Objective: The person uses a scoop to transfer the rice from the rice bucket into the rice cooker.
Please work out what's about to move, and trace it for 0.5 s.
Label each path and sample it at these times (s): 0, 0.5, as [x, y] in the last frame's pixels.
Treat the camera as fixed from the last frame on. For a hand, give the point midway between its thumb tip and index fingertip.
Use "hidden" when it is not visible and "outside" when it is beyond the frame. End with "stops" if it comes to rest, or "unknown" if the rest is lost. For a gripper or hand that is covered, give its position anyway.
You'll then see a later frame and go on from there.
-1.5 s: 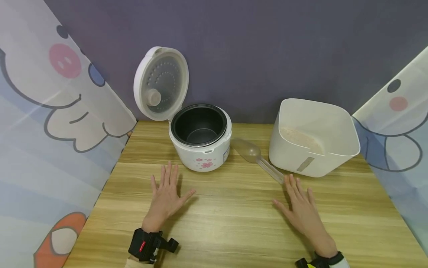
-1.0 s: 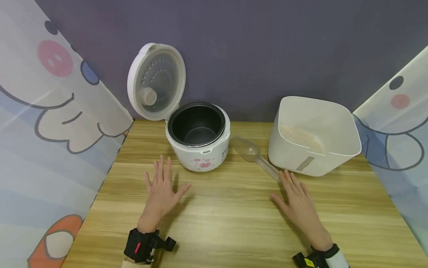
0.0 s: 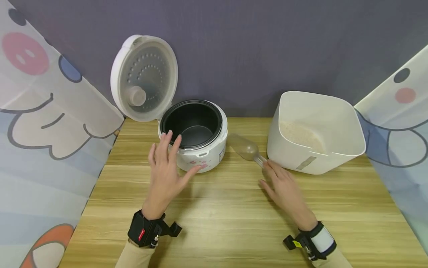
left hand: [188, 153] [196, 147]
right hand: [264, 176] [258, 169]

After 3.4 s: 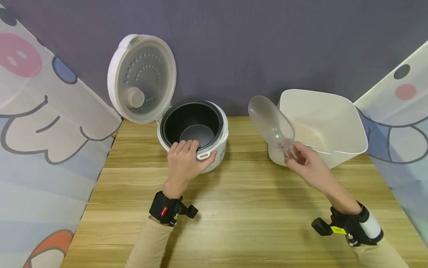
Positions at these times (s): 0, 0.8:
clear plastic rice scoop: [281, 136] [327, 114]
right hand: [287, 158] [344, 123]

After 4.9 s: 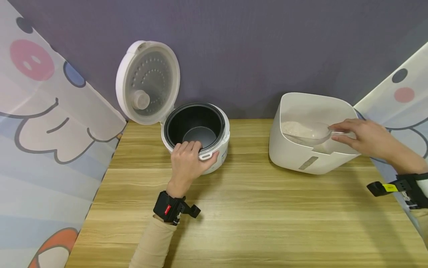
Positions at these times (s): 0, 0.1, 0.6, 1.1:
clear plastic rice scoop: [323, 133] [324, 132] [331, 132] [336, 120]
right hand: [338, 133] [339, 133] [348, 130] [355, 121]

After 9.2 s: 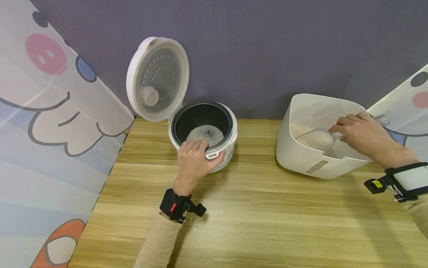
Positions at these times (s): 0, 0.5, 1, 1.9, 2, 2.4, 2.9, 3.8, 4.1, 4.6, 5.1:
clear plastic rice scoop: [329, 138] [325, 140] [320, 143] [321, 142] [321, 142] [328, 139] [332, 141] [340, 137] [342, 135] [347, 127] [316, 116]
right hand: [343, 138] [337, 142] [328, 144] [330, 143] [331, 143] [342, 141] [348, 144] [359, 139] [361, 137] [363, 124] [335, 116]

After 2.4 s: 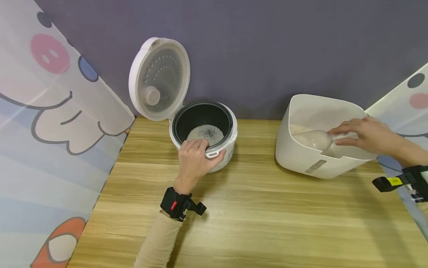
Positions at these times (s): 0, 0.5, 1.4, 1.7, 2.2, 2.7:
clear plastic rice scoop: [326, 139] [331, 141] [339, 137] [341, 135] [345, 127] [314, 116]
right hand: [340, 141] [346, 143] [357, 139] [359, 136] [361, 124] [333, 116]

